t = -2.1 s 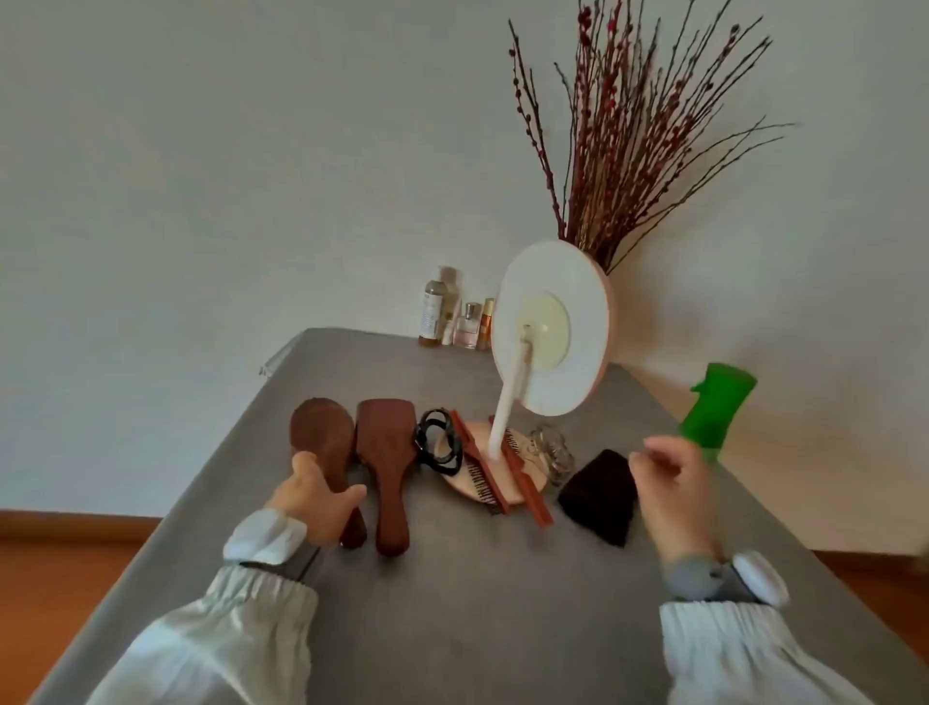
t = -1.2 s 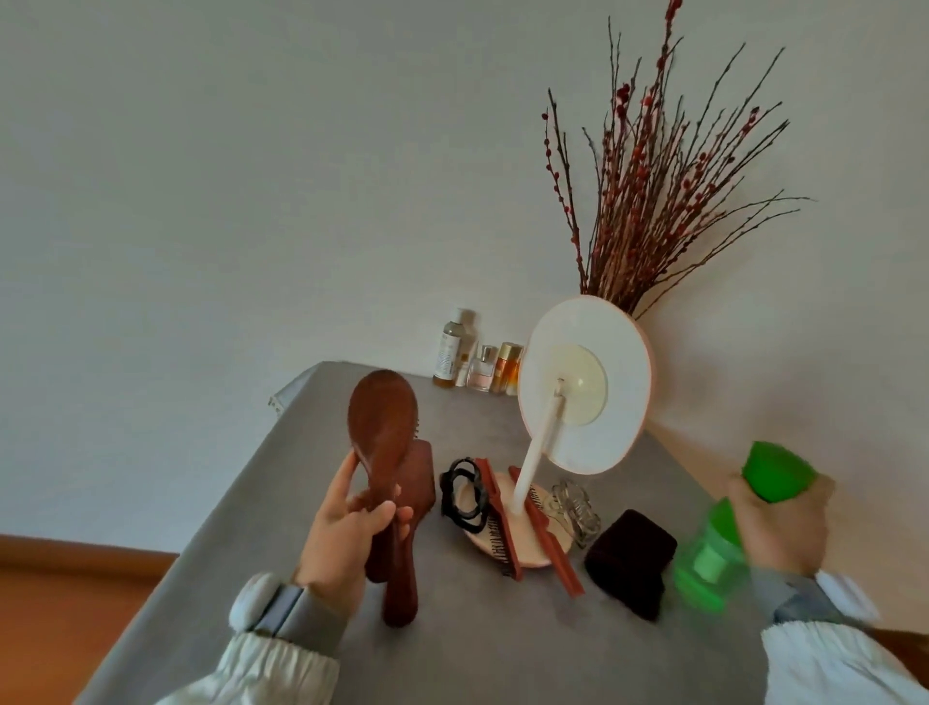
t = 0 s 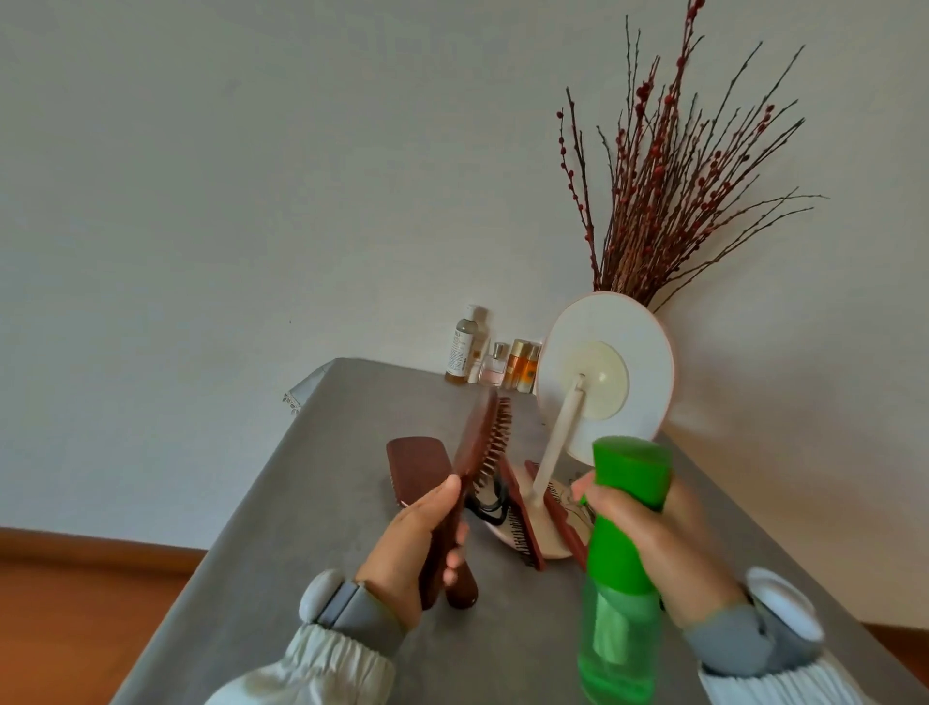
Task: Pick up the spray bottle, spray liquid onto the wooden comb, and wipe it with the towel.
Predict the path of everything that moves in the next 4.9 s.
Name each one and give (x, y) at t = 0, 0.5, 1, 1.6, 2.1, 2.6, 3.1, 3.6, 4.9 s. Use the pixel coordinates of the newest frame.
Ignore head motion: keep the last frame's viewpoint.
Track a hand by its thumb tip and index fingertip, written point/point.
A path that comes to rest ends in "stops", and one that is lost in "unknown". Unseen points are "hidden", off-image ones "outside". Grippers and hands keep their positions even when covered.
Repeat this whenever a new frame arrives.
oval wooden hairbrush: (473, 468) (496, 483) (497, 484) (488, 476) (459, 465) (464, 466) (491, 492) (500, 427) (415, 475)
green spray bottle: (623, 570) (647, 570) (659, 588) (729, 580) (757, 526) (757, 516) stops
dark brown towel: (679, 550) (679, 550) (679, 550) (679, 550) (679, 550) (646, 546) (604, 543) (489, 514) (478, 587)
left hand: (463, 481)/(477, 495) (471, 489)/(518, 514) (473, 491)/(519, 520) (475, 498)/(502, 522) (448, 483)/(480, 491) (454, 496)/(464, 502) (486, 534)/(483, 517) (453, 530)/(476, 504) (410, 487)/(421, 499)
right hand: (582, 493)/(579, 482) (600, 481)/(602, 474) (608, 503)/(605, 505) (702, 528)/(691, 488) (744, 467)/(816, 446) (650, 521)/(658, 541) (607, 445)/(593, 446) (447, 469)/(435, 423) (477, 545)/(450, 528)

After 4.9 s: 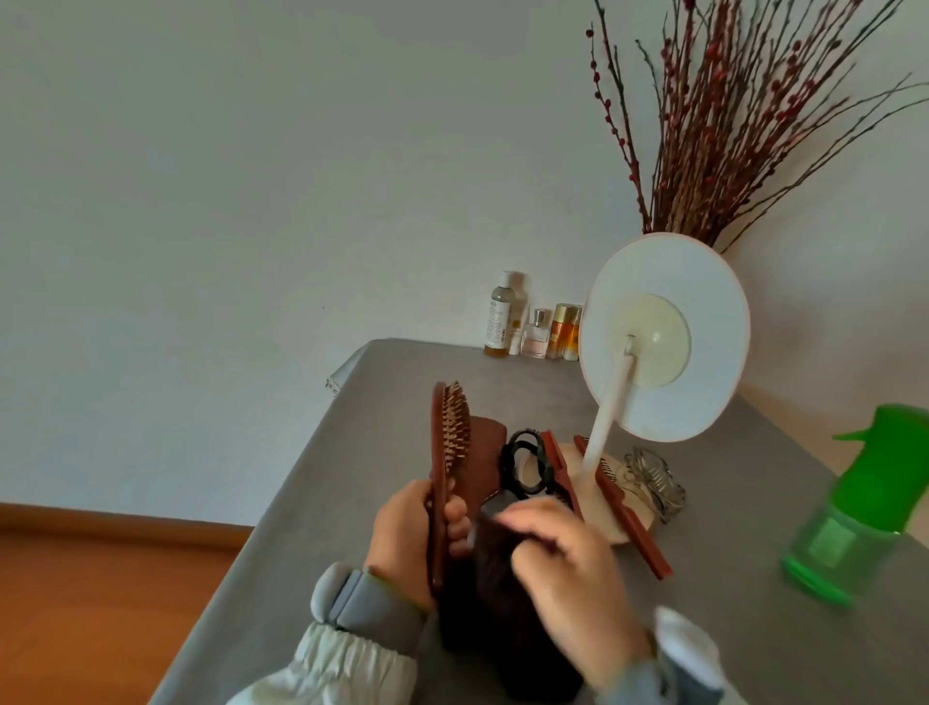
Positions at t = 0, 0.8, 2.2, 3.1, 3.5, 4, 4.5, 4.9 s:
oval wooden hairbrush: (444, 462) (530, 491) (507, 501) (502, 511) (481, 501) (482, 490) (489, 486) (512, 495)
dark brown towel: (505, 603) (577, 564) (603, 531) (550, 567) (541, 578) (537, 553) (533, 556) (548, 557)
left hand: (440, 475)/(451, 489) (510, 477)/(507, 603) (511, 570)/(528, 505) (512, 469)/(556, 484) (463, 454)/(492, 460) (457, 448)/(485, 448) (467, 452)/(475, 445) (483, 459)/(503, 457)
right hand: (512, 542)/(479, 524) (613, 450)/(592, 434) (640, 451)/(620, 433) (535, 483)/(549, 476) (504, 517)/(511, 468) (515, 505)/(517, 448) (519, 502)/(518, 449) (544, 473)/(534, 440)

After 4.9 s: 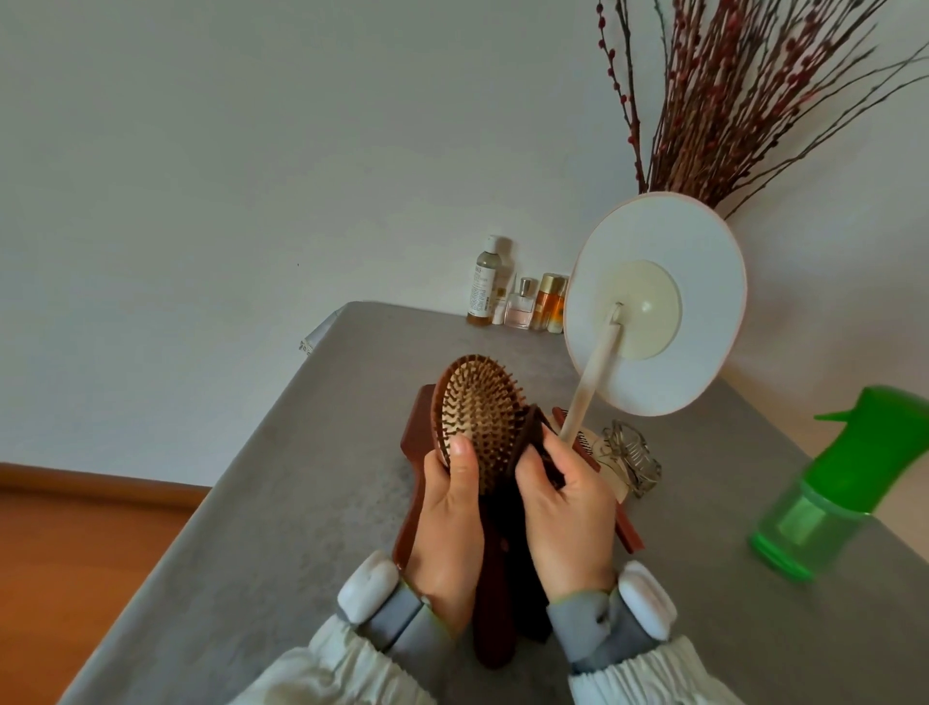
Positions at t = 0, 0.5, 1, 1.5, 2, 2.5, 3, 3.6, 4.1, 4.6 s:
oval wooden hairbrush: (483, 465) (486, 473) (492, 497) (503, 509) (499, 514) (496, 512) (481, 499) (485, 489) (468, 484) (467, 476)
dark brown towel: (517, 531) (519, 543) (535, 551) (547, 549) (547, 557) (546, 552) (526, 558) (528, 551) (515, 553) (515, 550)
left hand: (454, 427)/(476, 426) (474, 436)/(488, 456) (486, 431)/(500, 460) (501, 440)/(519, 469) (498, 444)/(519, 476) (495, 438)/(521, 477) (474, 431)/(496, 456) (470, 429)/(503, 457) (442, 424)/(483, 442) (430, 423)/(476, 436)
right hand: (519, 443)/(510, 409) (527, 440)/(522, 424) (543, 430)/(544, 434) (556, 430)/(554, 429) (554, 433)/(536, 419) (553, 428)/(548, 437) (525, 455)/(530, 457) (534, 437)/(533, 441) (495, 478)/(497, 442) (495, 474)/(494, 433)

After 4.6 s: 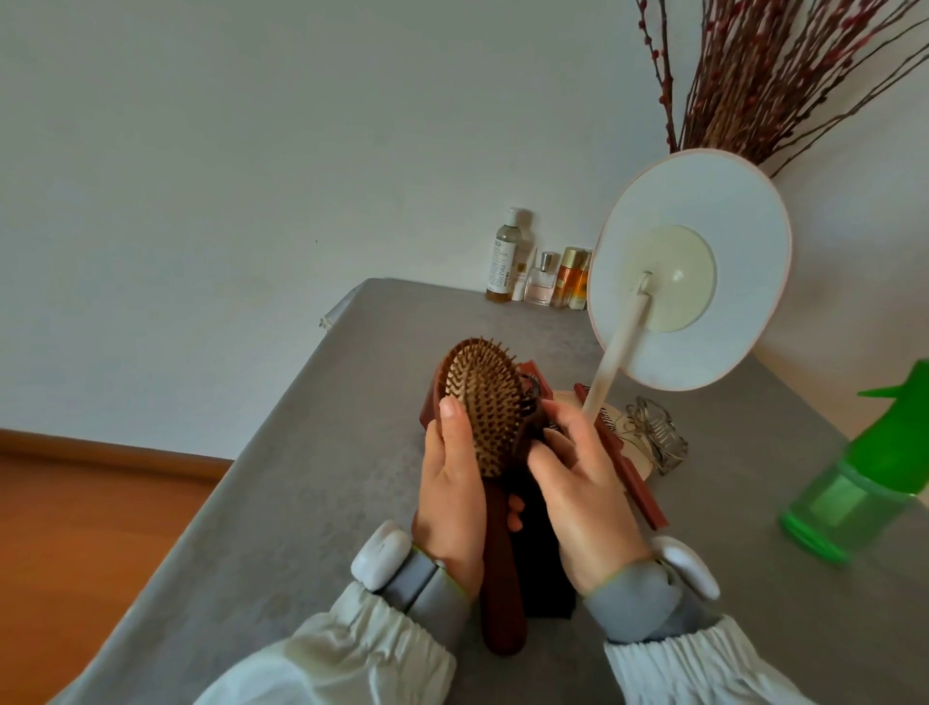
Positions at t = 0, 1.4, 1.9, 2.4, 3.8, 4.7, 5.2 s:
oval wooden hairbrush: (486, 448) (489, 431) (517, 447) (506, 465) (528, 493) (497, 462) (486, 449)
dark brown towel: (536, 523) (531, 496) (555, 484) (544, 508) (575, 511) (541, 518) (523, 510)
left hand: (449, 393)/(496, 409) (472, 385)/(492, 371) (511, 412)/(534, 401) (492, 390)/(526, 400) (530, 413)/(568, 483) (469, 393)/(516, 407) (444, 378)/(496, 386)
right hand: (515, 447)/(515, 405) (519, 426)/(514, 378) (557, 404)/(540, 403) (549, 413)/(540, 389) (581, 401)/(569, 398) (521, 482)/(515, 369) (514, 443)/(511, 375)

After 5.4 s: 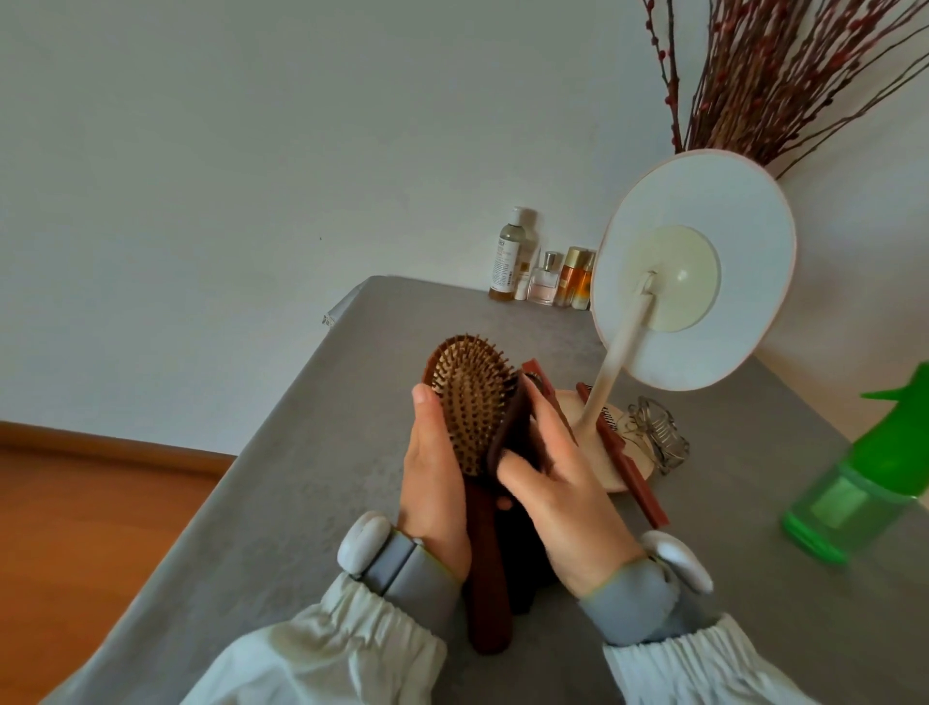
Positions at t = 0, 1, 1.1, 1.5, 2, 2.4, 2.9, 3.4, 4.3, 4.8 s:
oval wooden hairbrush: (476, 445) (504, 448) (508, 452) (505, 444) (489, 442) (496, 446) (494, 450) (528, 470) (551, 468) (518, 460)
dark brown towel: (520, 509) (542, 495) (544, 495) (554, 476) (556, 485) (569, 481) (529, 509) (570, 503) (596, 532) (572, 489)
left hand: (430, 381)/(492, 388) (477, 385)/(547, 428) (483, 386)/(541, 428) (468, 380)/(545, 414) (452, 377)/(527, 421) (460, 380)/(534, 421) (469, 386)/(496, 374) (510, 400)/(557, 449) (500, 381)/(614, 475) (501, 392)/(540, 410)
right hand: (486, 456)/(495, 375) (535, 405)/(546, 395) (546, 410)/(554, 383) (591, 391)/(523, 391) (563, 421)/(543, 399) (576, 395)/(584, 355) (511, 431)/(512, 378) (570, 396)/(572, 387) (615, 396)/(578, 380) (588, 415)/(568, 412)

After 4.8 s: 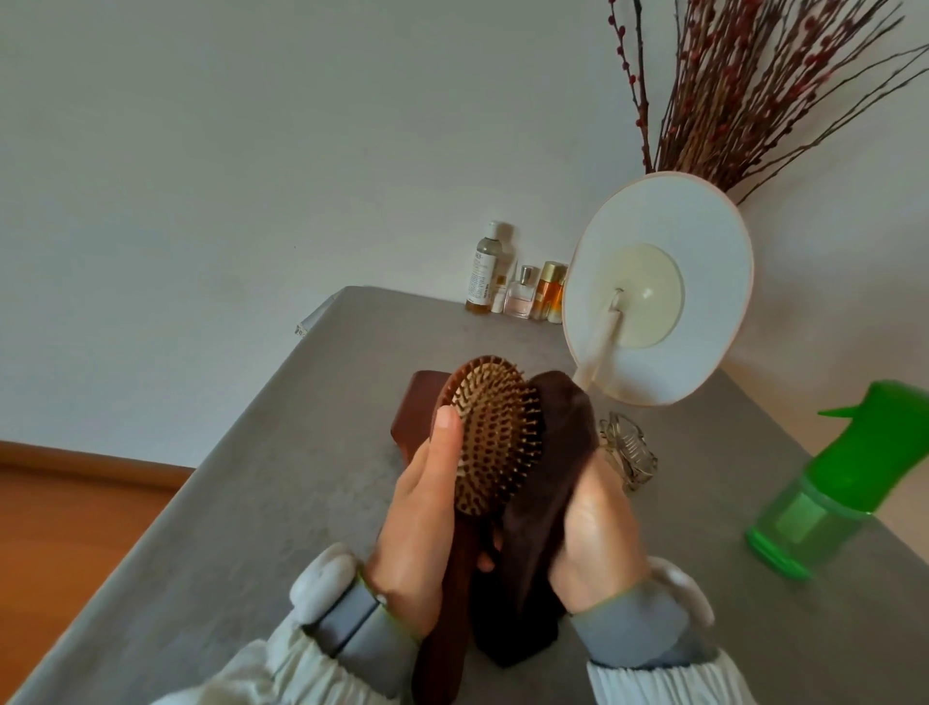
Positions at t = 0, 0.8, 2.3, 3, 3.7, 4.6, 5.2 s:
oval wooden hairbrush: (482, 480) (483, 484) (486, 491) (471, 469) (466, 471) (462, 456) (481, 457)
dark brown towel: (537, 509) (523, 514) (528, 518) (504, 517) (524, 513) (495, 510) (501, 521)
left hand: (464, 410)/(507, 427) (474, 419)/(505, 415) (471, 417)/(531, 483) (451, 412)/(480, 396) (423, 399)/(514, 441) (441, 401)/(485, 400) (464, 414)/(492, 402)
right hand: (555, 433)/(535, 430) (525, 436)/(517, 389) (527, 437)/(518, 394) (503, 448)/(494, 393) (532, 424)/(499, 427) (482, 450)/(489, 400) (510, 444)/(503, 396)

